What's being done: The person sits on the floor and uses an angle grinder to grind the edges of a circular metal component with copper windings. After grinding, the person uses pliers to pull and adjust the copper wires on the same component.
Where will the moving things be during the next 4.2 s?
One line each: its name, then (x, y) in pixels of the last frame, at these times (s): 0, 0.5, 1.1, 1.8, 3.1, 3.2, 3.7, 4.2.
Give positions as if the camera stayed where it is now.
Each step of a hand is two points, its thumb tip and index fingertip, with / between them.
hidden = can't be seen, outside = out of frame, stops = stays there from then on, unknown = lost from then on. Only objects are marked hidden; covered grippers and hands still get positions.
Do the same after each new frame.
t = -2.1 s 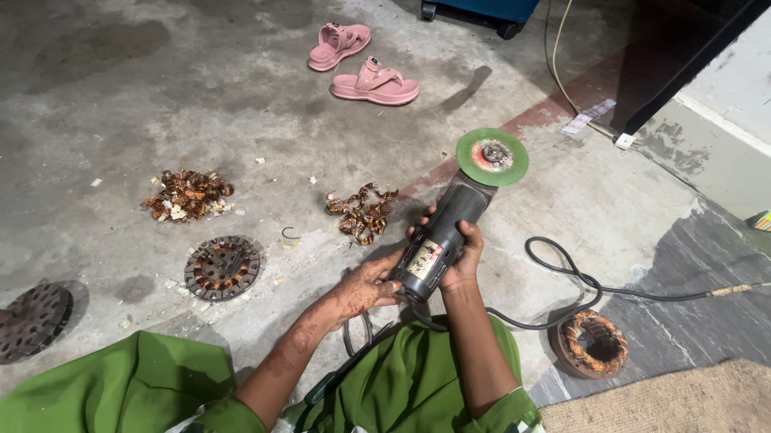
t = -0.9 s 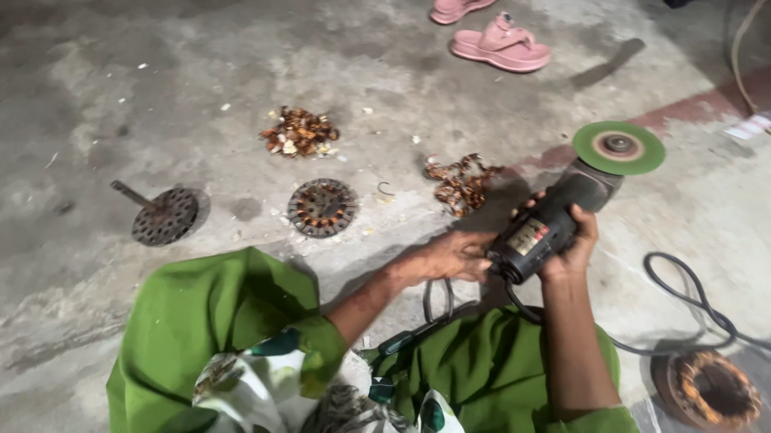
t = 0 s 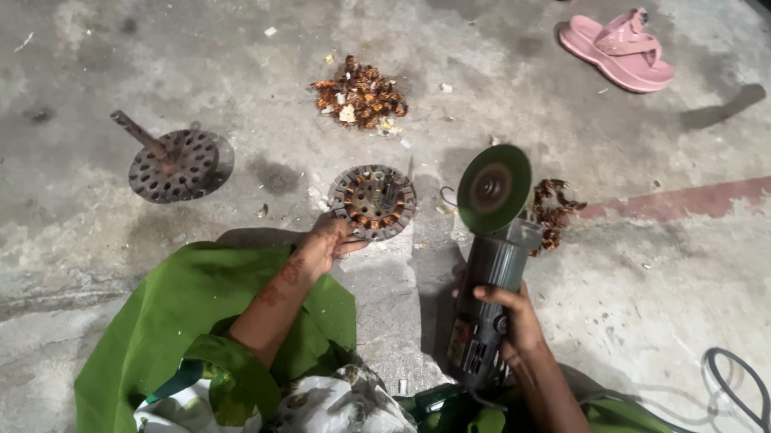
angle grinder with green disc: (495, 271) (468, 277) (459, 282) (459, 279) (461, 277) (461, 277) (460, 278) (473, 278)
left hand: (349, 227)/(353, 228) (372, 221)/(373, 222) (386, 225)/(385, 229) (391, 224)/(378, 226) (394, 225)/(378, 226) (394, 225)/(378, 227) (395, 224)/(382, 227) (383, 207)/(383, 218)
right hand: (478, 292)/(477, 263) (457, 302)/(450, 280) (449, 307)/(452, 284) (452, 304)/(456, 281) (451, 302)/(457, 281) (449, 302)/(459, 279) (450, 302)/(464, 280) (462, 305)/(468, 283)

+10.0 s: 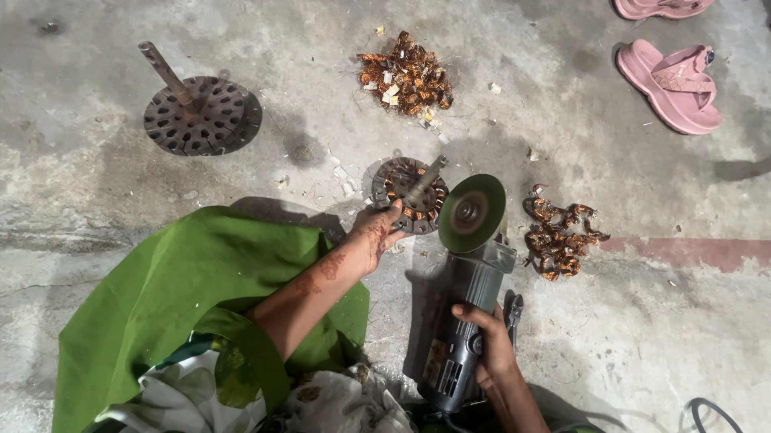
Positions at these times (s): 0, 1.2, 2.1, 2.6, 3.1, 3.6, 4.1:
left hand: (401, 203)/(397, 210) (406, 214)/(393, 218) (407, 214)/(396, 220) (404, 204)/(400, 210) (410, 212)/(409, 214) stops

